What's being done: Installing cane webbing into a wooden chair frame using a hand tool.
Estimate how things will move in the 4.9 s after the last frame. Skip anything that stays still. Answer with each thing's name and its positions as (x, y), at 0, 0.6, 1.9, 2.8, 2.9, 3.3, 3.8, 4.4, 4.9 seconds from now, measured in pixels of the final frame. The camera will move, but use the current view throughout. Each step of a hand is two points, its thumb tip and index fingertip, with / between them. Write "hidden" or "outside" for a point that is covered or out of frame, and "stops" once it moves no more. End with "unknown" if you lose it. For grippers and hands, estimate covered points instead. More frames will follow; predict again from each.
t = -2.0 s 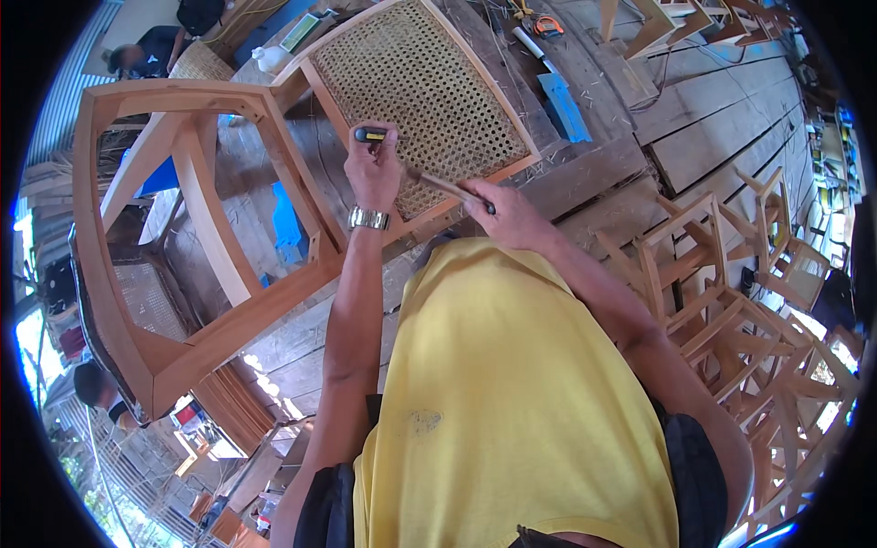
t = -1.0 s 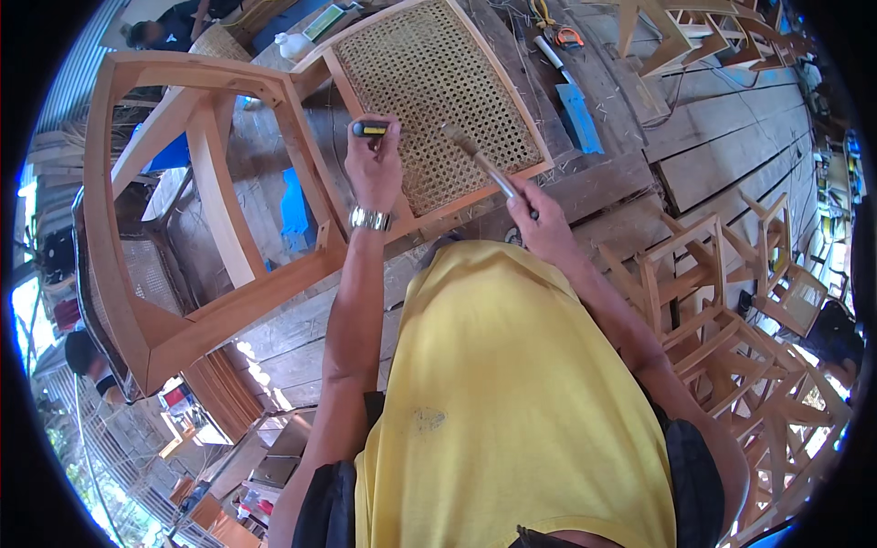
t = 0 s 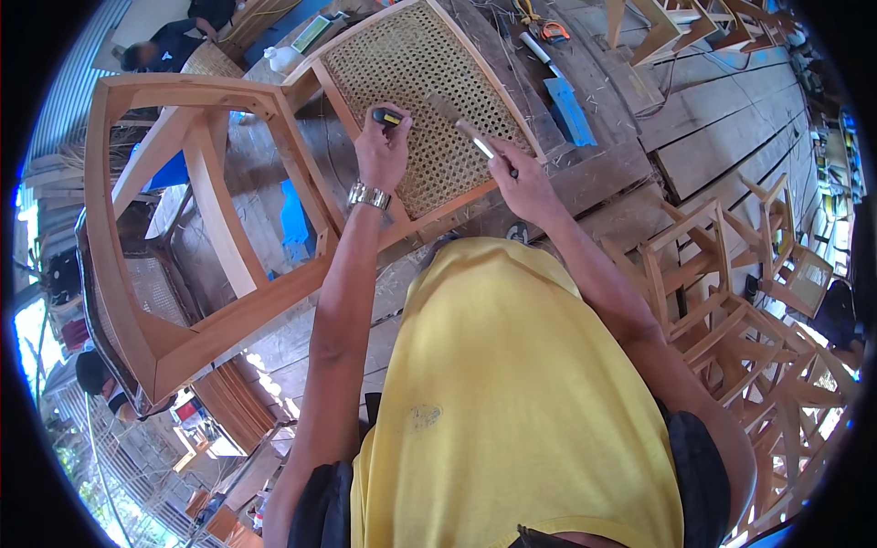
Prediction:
black and yellow screwdriver: (389, 118) (389, 136) (381, 169) (399, 143) (398, 147) (408, 145) (412, 135) (413, 136) (406, 148)
metal-handled hammer: (476, 137) (489, 156) (525, 185) (513, 154) (507, 154) (502, 156) (496, 159) (508, 154) (502, 179)
left hand: (407, 120)/(400, 115) (412, 135)/(402, 130) (403, 168)/(392, 158) (425, 144)/(414, 139) (421, 144)/(410, 138) (426, 145)/(416, 138) (431, 140)/(424, 133) (435, 139)/(426, 134) (427, 151)/(419, 146)
right hand: (494, 161)/(488, 146) (512, 184)/(505, 166) (551, 214)/(540, 194) (538, 183)/(530, 166) (530, 179)/(522, 162) (526, 183)/(517, 165) (523, 183)/(514, 166) (532, 179)/(521, 160) (529, 201)/(519, 184)

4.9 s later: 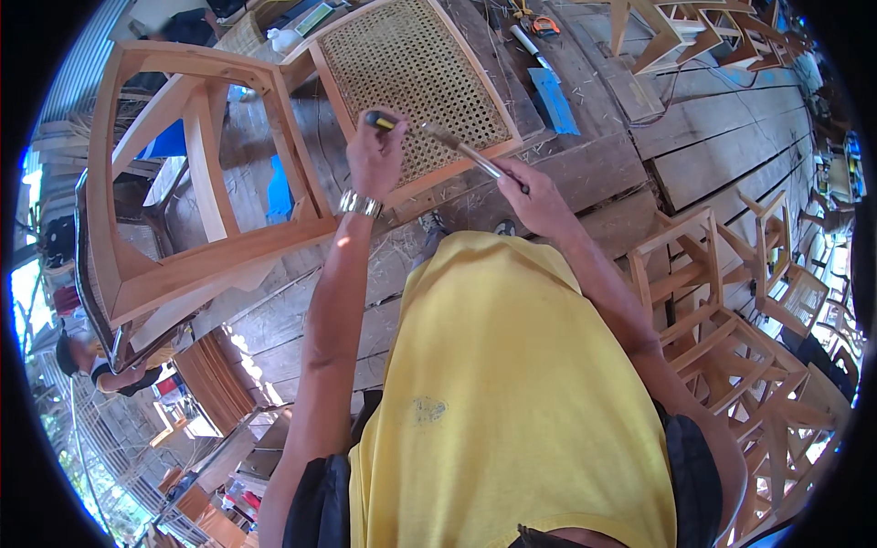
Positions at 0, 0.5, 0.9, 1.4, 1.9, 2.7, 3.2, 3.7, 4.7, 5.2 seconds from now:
black and yellow screwdriver: (382, 122) (388, 144) (382, 137) (394, 116) (397, 123) (347, 135) (310, 119) (317, 99) (312, 50) (306, 45)
metal-handled hammer: (474, 156) (463, 188) (467, 186) (489, 135) (474, 155) (504, 161) (499, 141) (465, 109) (375, 99) (377, 82)
left hand: (402, 127)/(395, 121) (407, 142)/(399, 138) (403, 133)/(393, 130) (412, 118)/(403, 114) (416, 129)/(409, 122) (369, 128)/(359, 124) (325, 109)/(318, 106) (334, 89)/(326, 87) (327, 45)/(321, 46) (321, 40)/(316, 42)
right hand: (500, 180)/(492, 163) (488, 211)/(482, 192) (494, 206)/(486, 189) (508, 156)/(502, 140) (504, 174)/(496, 158) (527, 193)/(519, 177) (514, 166)/(509, 156) (480, 131)/(477, 124) (391, 110)/(389, 104) (390, 94)/(387, 89)

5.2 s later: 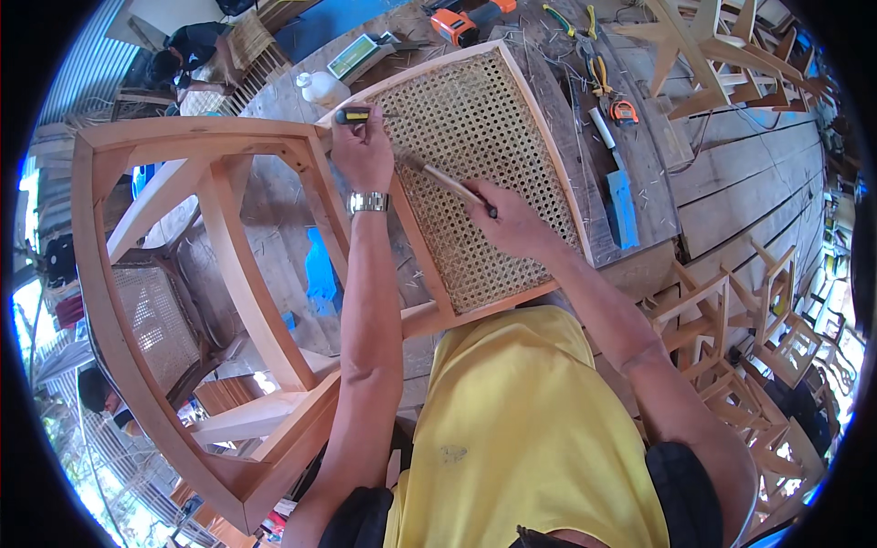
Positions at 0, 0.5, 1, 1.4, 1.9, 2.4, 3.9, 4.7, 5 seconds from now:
black and yellow screwdriver: (356, 115) (357, 113) (358, 106) (363, 96) (358, 84) (355, 94) (345, 106) (346, 104) (333, 120)
metal-handled hammer: (451, 184) (446, 153) (433, 172) (432, 163) (431, 152) (433, 149) (429, 151) (419, 170) (421, 168)
left hand: (376, 109)/(370, 111) (377, 106)/(370, 107) (378, 98)/(369, 100) (380, 91)/(371, 90) (380, 77)/(370, 79) (377, 85)/(368, 85) (368, 95)/(361, 97) (365, 95)/(356, 97) (356, 106)/(348, 108)
right hand: (470, 207)/(460, 190) (470, 184)/(465, 167) (457, 190)/(450, 174) (451, 183)/(445, 168) (450, 167)/(442, 150) (454, 175)/(449, 155) (452, 179)/(446, 159) (437, 189)/(428, 169) (450, 193)/(445, 173)

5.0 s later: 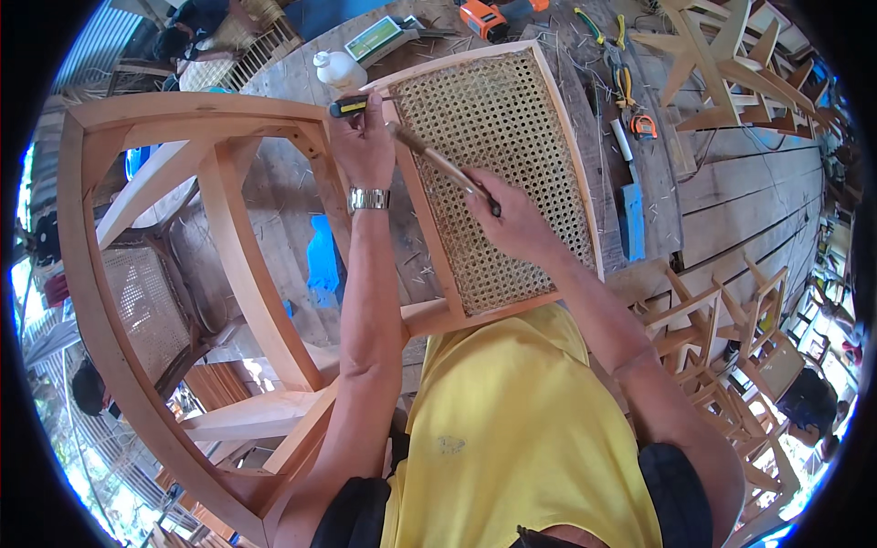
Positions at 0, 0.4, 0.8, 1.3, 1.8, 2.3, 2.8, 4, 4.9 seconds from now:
black and yellow screwdriver: (352, 105) (369, 80) (363, 123) (389, 109) (379, 122) (383, 143) (390, 140) (386, 171) (378, 154)
metal-handled hammer: (444, 166) (481, 107) (480, 155) (458, 195) (462, 176) (466, 212) (460, 222) (518, 252) (502, 229)
left hand: (379, 92)/(370, 94) (396, 71)/(388, 73) (390, 115)/(381, 111) (410, 106)/(402, 106) (405, 120)/(395, 115) (406, 137)/(396, 132) (410, 135)/(402, 133) (410, 165)/(400, 162) (404, 145)/(392, 142)
right hand: (473, 194)/(467, 172) (494, 138)/(493, 119) (504, 189)/(496, 164) (478, 213)/(468, 192) (484, 208)/(480, 188) (486, 238)/(479, 216) (481, 239)/(473, 218) (536, 282)/(529, 260) (516, 263)/(512, 239)

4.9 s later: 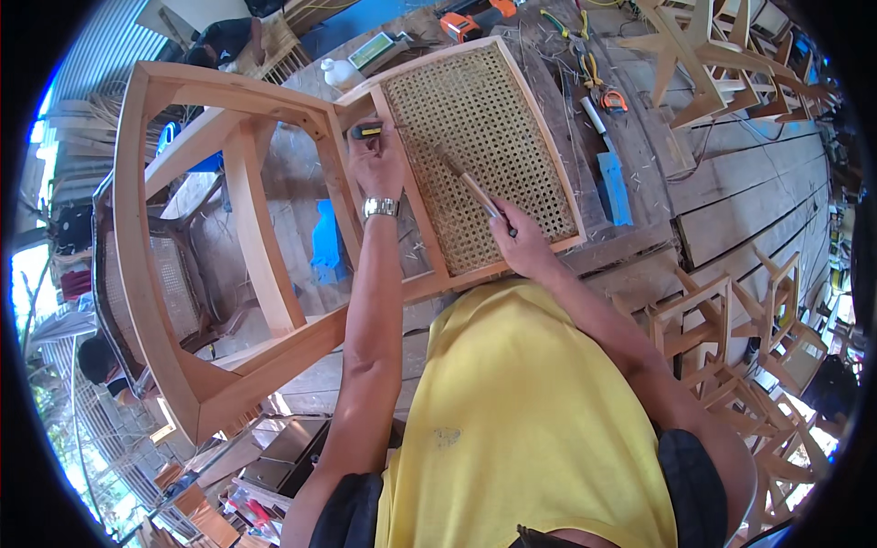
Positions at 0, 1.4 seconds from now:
black and yellow screwdriver: (369, 132) (389, 108)
metal-handled hammer: (477, 190) (449, 167)
left hand: (389, 124)/(379, 122) (404, 107)/(395, 107)
right hand: (492, 219)/(489, 202) (466, 182)/(458, 169)

